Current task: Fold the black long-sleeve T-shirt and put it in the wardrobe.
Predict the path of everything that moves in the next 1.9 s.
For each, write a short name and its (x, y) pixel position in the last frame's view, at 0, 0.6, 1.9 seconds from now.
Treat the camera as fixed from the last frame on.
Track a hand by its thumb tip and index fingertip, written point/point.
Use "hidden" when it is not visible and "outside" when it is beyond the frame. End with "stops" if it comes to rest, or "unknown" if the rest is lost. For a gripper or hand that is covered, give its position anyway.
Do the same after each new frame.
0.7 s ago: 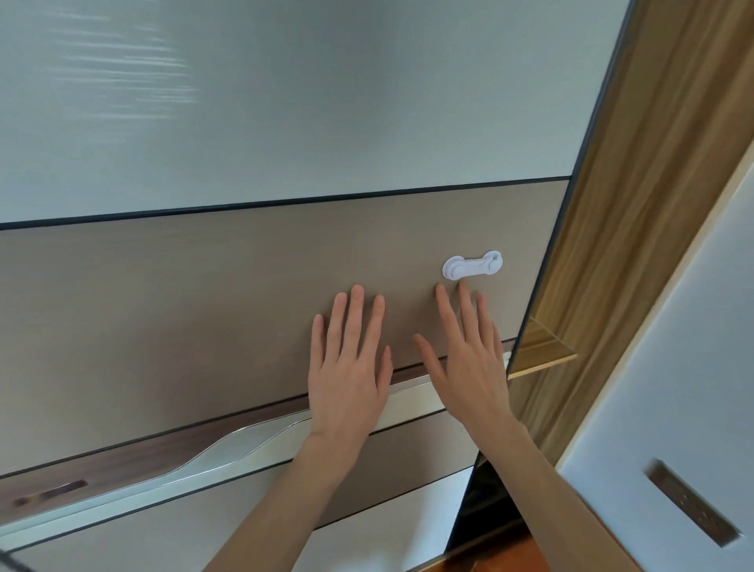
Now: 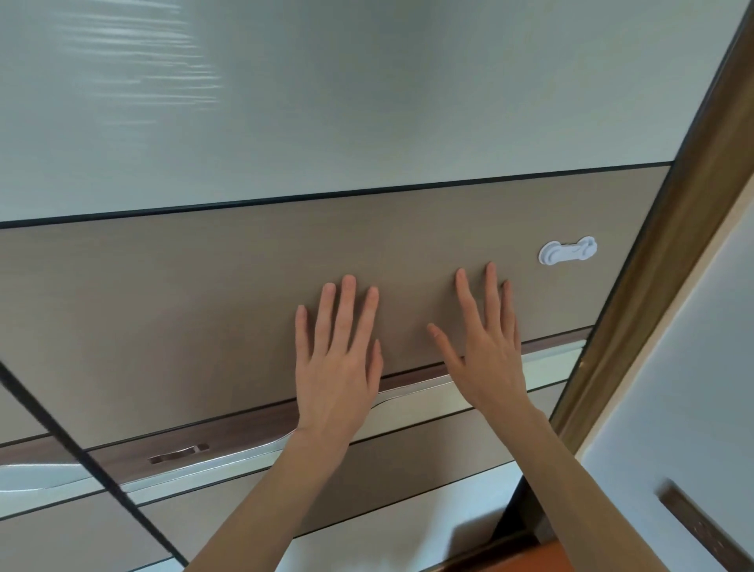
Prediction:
white and beige sliding wardrobe door: (336, 281) (397, 276) (422, 292)
left hand: (370, 338)/(364, 290) (397, 332)/(395, 287) (408, 372)/(400, 315)
right hand: (434, 326)/(466, 276) (491, 312)/(527, 264) (523, 371)/(570, 310)

